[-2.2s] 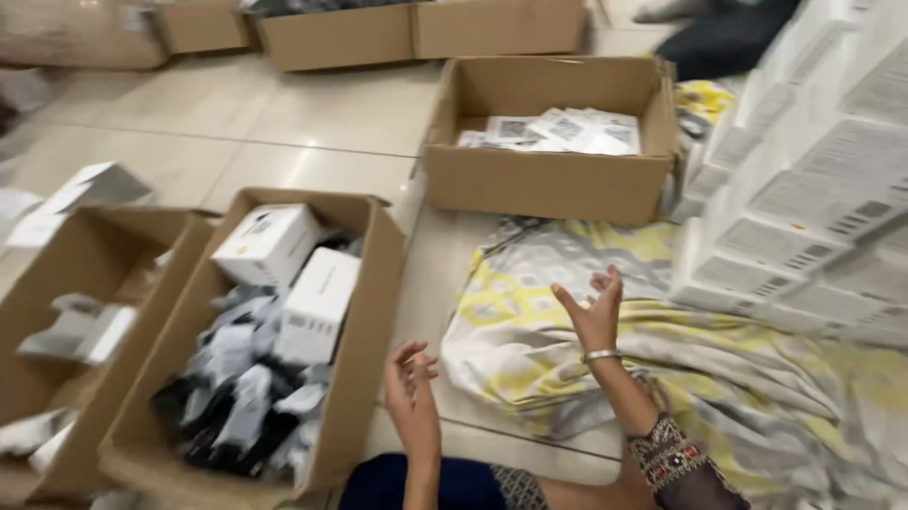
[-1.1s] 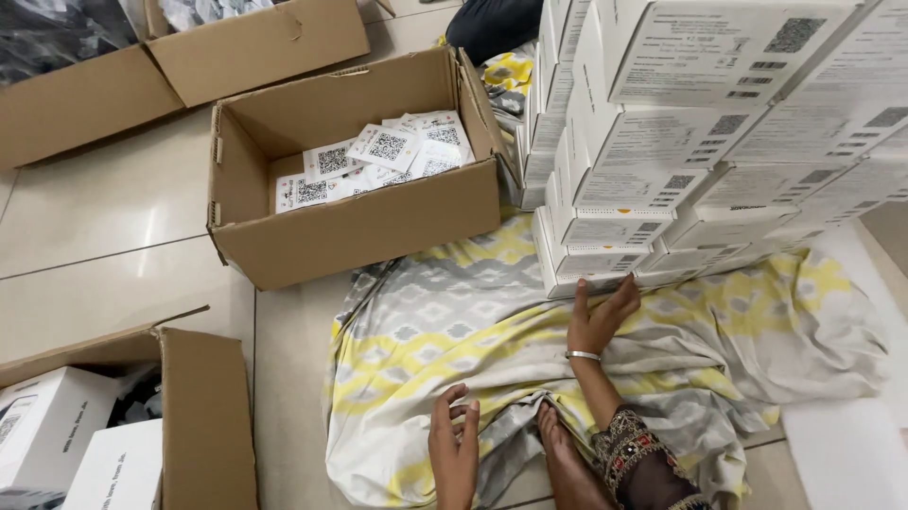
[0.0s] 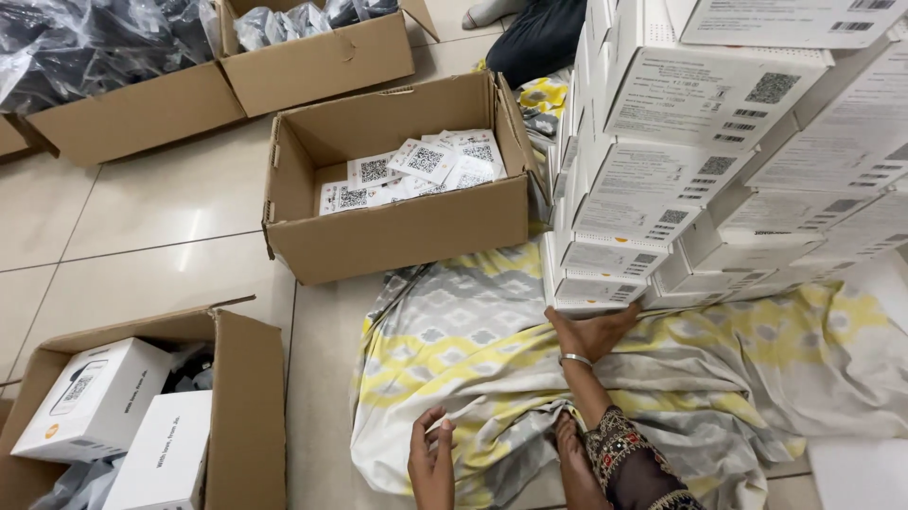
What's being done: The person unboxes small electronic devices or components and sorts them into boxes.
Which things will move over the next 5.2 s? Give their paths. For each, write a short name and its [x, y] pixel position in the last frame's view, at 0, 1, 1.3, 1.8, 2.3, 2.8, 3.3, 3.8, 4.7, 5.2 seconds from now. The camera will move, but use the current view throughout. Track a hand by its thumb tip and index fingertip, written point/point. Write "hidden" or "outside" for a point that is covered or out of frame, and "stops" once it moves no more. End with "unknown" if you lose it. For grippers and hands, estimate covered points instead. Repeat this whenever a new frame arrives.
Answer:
stack of white product boxes: [638, 205] [520, 242] [455, 274] [381, 308] [379, 354] stops
white product box with printed icons: [773, 20] [551, 48] [407, 106] [219, 192] [97, 220] outside outside outside outside outside
white product box with hinged lid: [709, 88] [524, 153] [425, 212] [278, 282] [197, 305] [123, 425] outside outside outside outside
left hand: [444, 422]/[440, 410] [391, 364]/[382, 342] [317, 355]/[308, 329] [234, 403]/[245, 352] outside outside outside outside outside outside
right hand: [551, 305]/[642, 304] [485, 367]/[555, 319] [448, 404]/[501, 340] [412, 431]/[460, 363] [409, 241]/[413, 202] [104, 389]/[91, 286] outside outside outside outside

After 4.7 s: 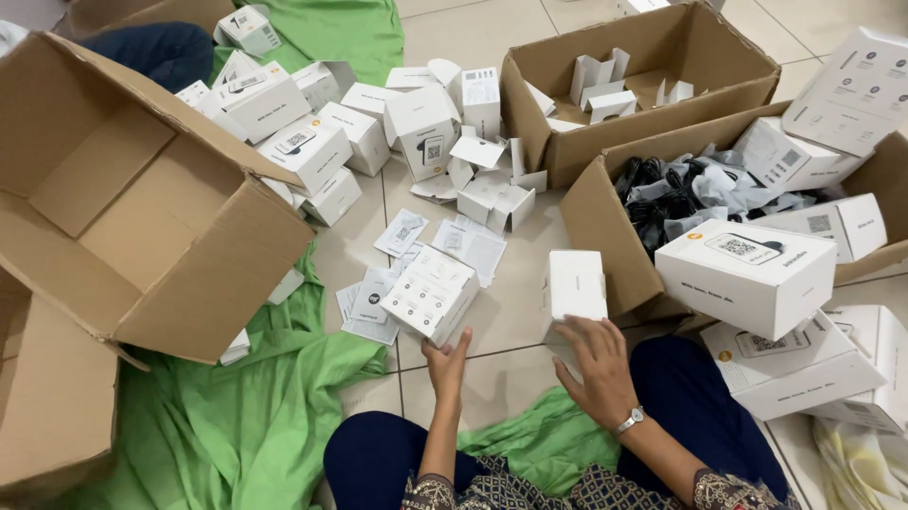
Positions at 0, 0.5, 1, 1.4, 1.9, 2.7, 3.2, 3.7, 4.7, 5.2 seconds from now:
white product box with hinged lid: [576, 293] [539, 316] [518, 346] [511, 347] [529, 341] [543, 317] [536, 335] [534, 328] [527, 321] [535, 338]
left hand: [468, 330]/[433, 332] [495, 337]/[493, 345] [482, 340]/[487, 346] [448, 329]/[454, 321] [467, 326]/[484, 317] [544, 369]/[533, 318] [538, 364]/[505, 311] [527, 366]/[491, 320] [513, 378]/[496, 315] [505, 334]/[505, 318]
right hand: [557, 362]/[557, 330] [543, 332]/[581, 266] [552, 363]/[568, 325] [570, 347]/[565, 353] [548, 351]/[542, 355] [561, 362]/[554, 365] [542, 375]/[540, 382] [543, 278]/[546, 235] [554, 356]/[522, 308] [530, 378]/[530, 341]

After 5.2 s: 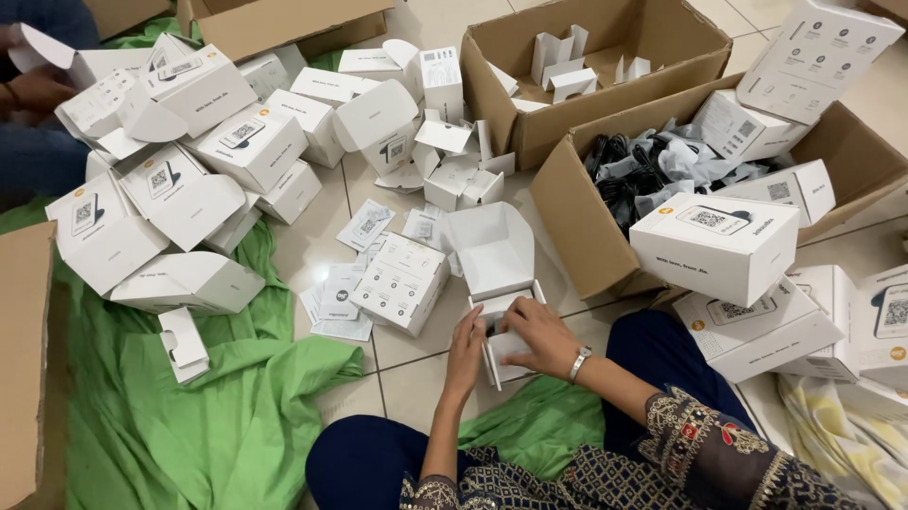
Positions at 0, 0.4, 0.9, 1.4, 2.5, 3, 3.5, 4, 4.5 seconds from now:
white product box with hinged lid: [508, 323] [524, 334] [529, 337] [537, 339] [520, 343] [516, 347] [512, 343] [524, 352] [528, 356]
left hand: [479, 322]/[477, 305] [507, 347]/[490, 307] [510, 346]/[492, 305] [513, 347]/[504, 310] [478, 326]/[469, 305] [489, 333]/[477, 308] [461, 347]/[453, 302] [464, 323]/[472, 319] [483, 339]/[476, 341]
right hand: [506, 363]/[504, 327] [530, 340]/[494, 331] [531, 345]/[514, 336] [536, 353]/[525, 346] [542, 406]/[513, 321] [540, 387]/[512, 324] [567, 342]/[558, 329] [572, 329]/[567, 332] [587, 304]/[550, 332]

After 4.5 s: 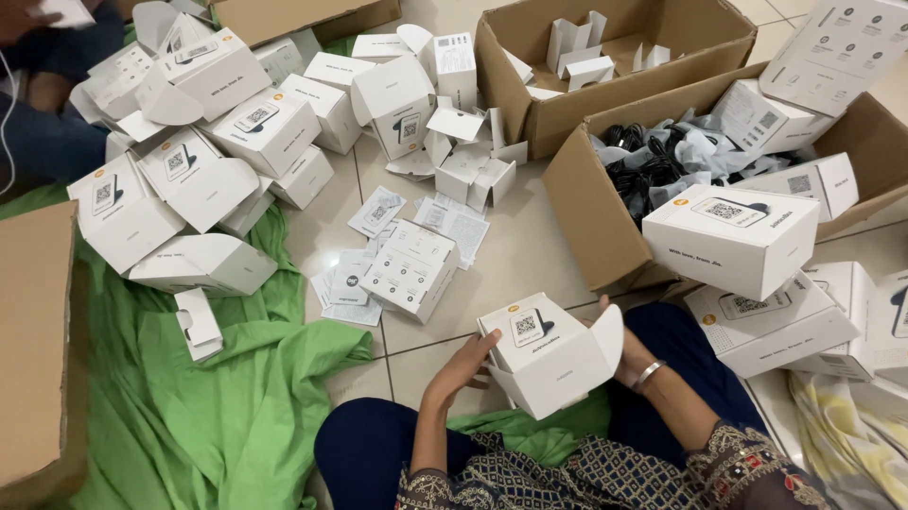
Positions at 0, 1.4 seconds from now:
white product box with hinged lid: [542, 351] [430, 302]
left hand: [497, 332]/[489, 334] [362, 339]/[385, 313]
right hand: [603, 300]/[565, 327] [394, 256]/[408, 264]

